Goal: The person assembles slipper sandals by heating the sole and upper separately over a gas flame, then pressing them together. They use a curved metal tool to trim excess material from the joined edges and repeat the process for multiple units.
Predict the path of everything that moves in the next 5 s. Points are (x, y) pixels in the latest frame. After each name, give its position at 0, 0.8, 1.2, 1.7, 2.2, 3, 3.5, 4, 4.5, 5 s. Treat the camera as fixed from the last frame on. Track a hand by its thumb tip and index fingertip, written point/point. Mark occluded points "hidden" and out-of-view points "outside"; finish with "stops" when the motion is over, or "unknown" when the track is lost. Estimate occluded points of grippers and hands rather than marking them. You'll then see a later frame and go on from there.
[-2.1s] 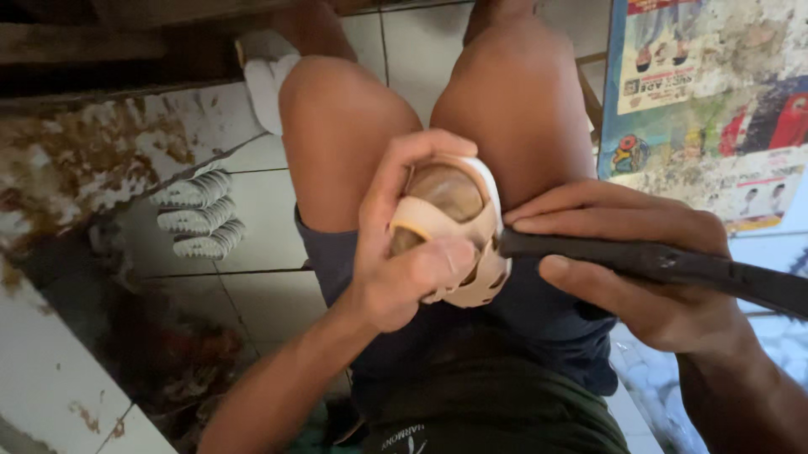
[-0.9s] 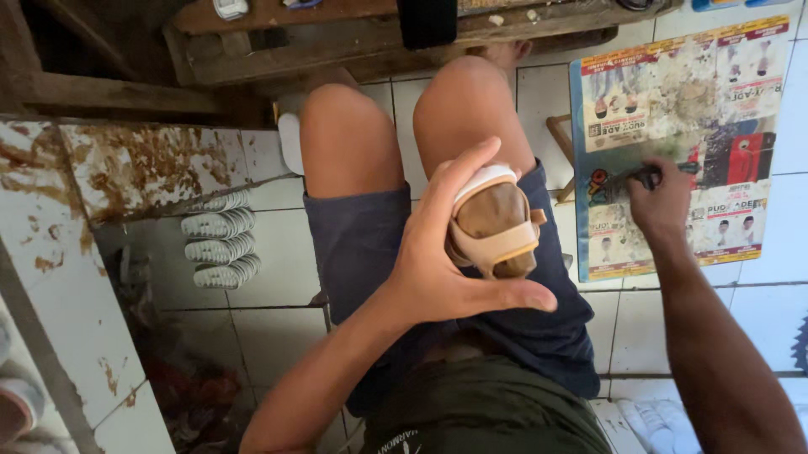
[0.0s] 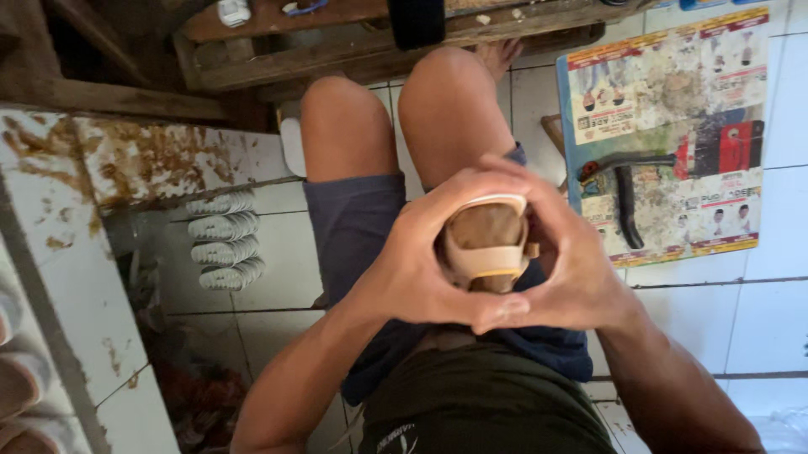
beige sandal with white sole: (487, 242) (434, 146) (411, 80) (410, 120) (432, 180) (500, 216) (525, 223) (694, 85) (679, 98) (733, 29)
left hand: (514, 303)/(514, 200) (413, 129)/(434, 107) (420, 116)/(403, 52) (405, 134)/(407, 86) (350, 148)/(415, 90) (507, 249)/(443, 165) (498, 263)/(469, 190) (439, 221)/(441, 177) (451, 215)/(462, 184) (452, 207)/(462, 187)
right hand: (484, 319)/(492, 166) (449, 214)/(418, 200) (418, 101)/(421, 17) (425, 126)/(411, 61) (468, 217)/(461, 141) (514, 225)/(565, 206) (548, 241)/(562, 225) (668, 101)/(703, 104) (690, 120)/(748, 90) (741, 69)/(692, 39)

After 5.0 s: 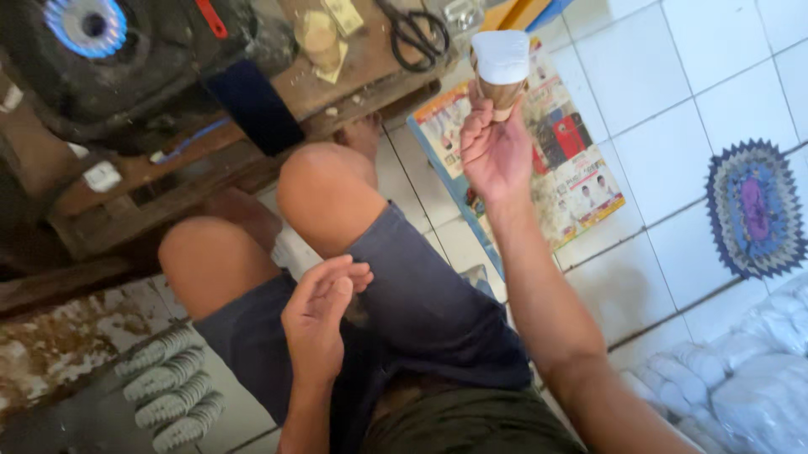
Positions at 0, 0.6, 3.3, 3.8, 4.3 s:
beige sandal with white sole: (500, 73) (467, 73) hidden hidden hidden
left hand: (345, 282)/(348, 260) (357, 264)/(349, 233) unknown
right hand: (520, 96)/(478, 87) (498, 110)/(447, 102) (183, 171)/(181, 163) (233, 173)/(204, 138) (118, 230)/(15, 106)

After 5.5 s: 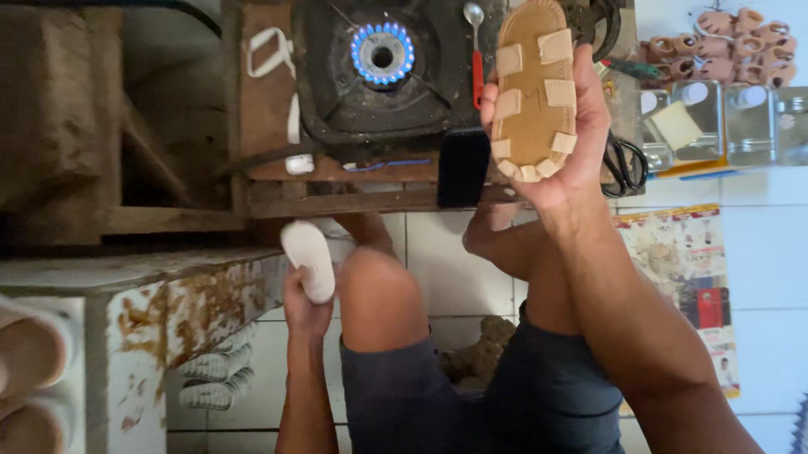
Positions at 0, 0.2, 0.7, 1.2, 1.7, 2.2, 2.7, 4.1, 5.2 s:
beige sandal upper on wooden last: (534, 91) (547, 99) (599, 100) (586, 108) (571, 152) (639, 260) (650, 272) stops
white sandal sole: (308, 260) (300, 124) (357, 6) outside (320, 60) (371, 14) (395, 166) (360, 127) (355, 129)
glass of milky coffee: (533, 129) (533, 129) (533, 129) (533, 129) (533, 129) (533, 129) (546, 132) outside (581, 126)
left hand: (304, 260)/(308, 235) (314, 162)/(295, 120) (365, 3)/outside (380, 21)/outside (325, 42)/(300, 24) (370, 23)/outside (400, 160)/(398, 143) (354, 118)/(356, 99) (349, 131)/(352, 118)
right hand: (595, 49)/(526, 48) (587, 53)/(524, 51) (592, 54)/(535, 49) (582, 59)/(529, 52) (566, 103)/(520, 99) (600, 240)/(635, 230) (522, 148)/(568, 104) outside (549, 147)/(586, 104)

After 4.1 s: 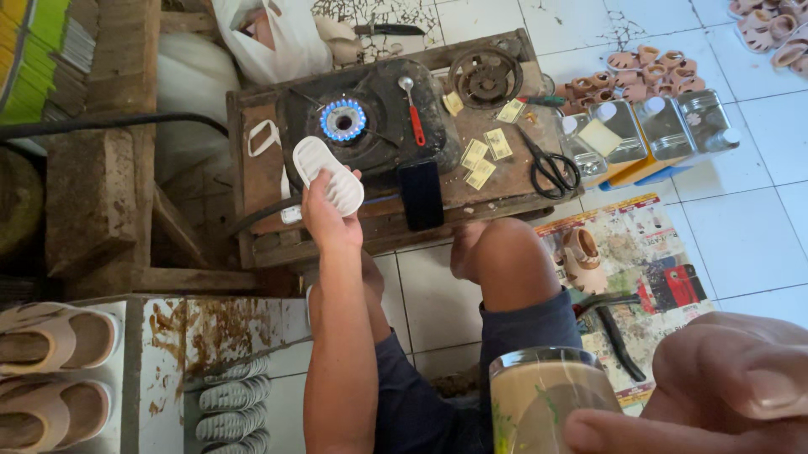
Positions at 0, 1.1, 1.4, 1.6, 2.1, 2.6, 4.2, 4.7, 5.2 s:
beige sandal upper on wooden last: (582, 256) (582, 256) (582, 256) (582, 256) (574, 247) (601, 228) (288, 103) (372, 142) (486, 278)
white sandal sole: (328, 175) (324, 177) (321, 176) (320, 166) (289, 74) (330, 95) (318, 198) (325, 202) (409, 270)
glass of milky coffee: (553, 404) (503, 150) (491, 164) (484, 165) stops
left hand: (321, 168)/(323, 157) (319, 178)/(321, 171) (310, 179)/(320, 169) (303, 175)/(317, 153) (307, 74)/(247, 46) (337, 106)/(310, 69) (284, 195)/(296, 180) (284, 191)/(300, 176) (359, 257)/(388, 220)
right hand: (611, 405)/(564, 343) (481, 169)/(501, 133) (469, 178)/(493, 143) (472, 183)/(505, 131) (557, 253)/(593, 230) (639, 216)/(603, 203) (316, 99)/(319, 83) (415, 106)/(392, 114) (491, 276)/(472, 238)

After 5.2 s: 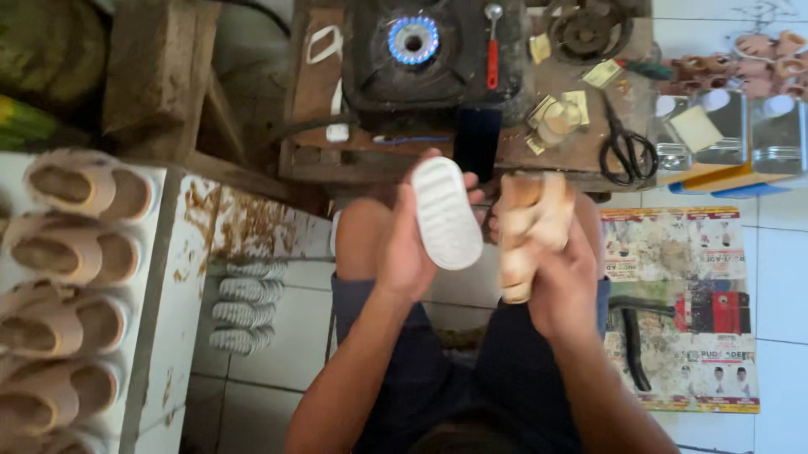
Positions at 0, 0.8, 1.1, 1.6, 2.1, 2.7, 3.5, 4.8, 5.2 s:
beige sandal upper on wooden last: (533, 233) (477, 273) (470, 282) (457, 329) (452, 341) (450, 340) (457, 350) (493, 429) (490, 432)
white sandal sole: (446, 212) (443, 237) (441, 240) (435, 281) (430, 294) (425, 298) (428, 320) (486, 374) (479, 382)
left hand: (399, 185)/(437, 155) (423, 250)/(449, 211) (420, 260)/(448, 220) (402, 307)/(437, 266) (395, 320)/(432, 278) (392, 323)/(428, 284) (406, 352)/(423, 305) (462, 394)/(483, 378) (452, 401)/(476, 391)
right hand: (533, 239)/(523, 195) (456, 300)/(508, 243) (448, 310)/(505, 254) (431, 352)/(487, 306) (428, 363)/(484, 317) (427, 364)/(480, 310) (437, 375)/(480, 312) (498, 430)/(512, 381) (486, 432)/(507, 382)

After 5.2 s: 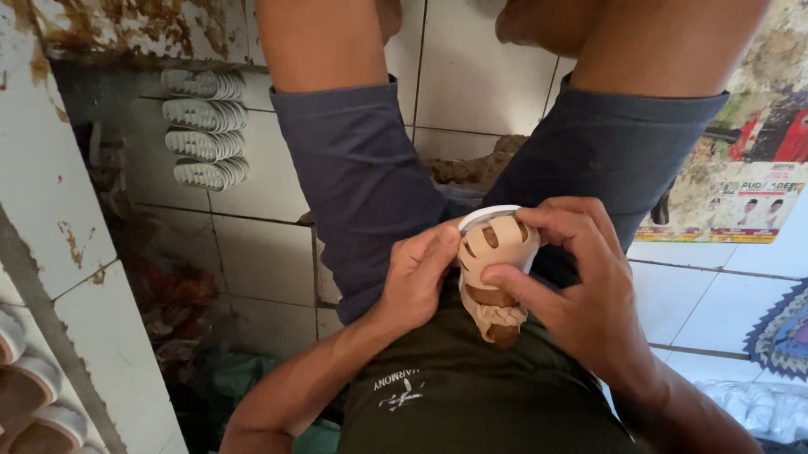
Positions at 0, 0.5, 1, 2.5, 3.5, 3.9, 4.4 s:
dark curved metal tool: (662, 204) (662, 204) (662, 204) (662, 204) (662, 204) (662, 204) (663, 148)
beige sandal upper on wooden last: (496, 271) (494, 270) (450, 25) (452, 117) (473, 173) (477, 147) (540, 234)
white sandal sole: (487, 214) (486, 217) (509, 58) (502, 82) (511, 120) (528, 101) (558, 142)
left hand: (450, 235)/(480, 223) (481, 264)/(488, 221) (508, 122)/outside (410, 38)/outside (475, 188)/(482, 94) (488, 182)/(480, 77) (586, 239)/(521, 173)
right hand: (492, 271)/(528, 216) (491, 276)/(524, 184) (476, 191)/(530, 95) (498, 181)/(515, 86) (517, 160)/(509, 92) (559, 150)/(559, 77) (641, 157)/(693, 108)

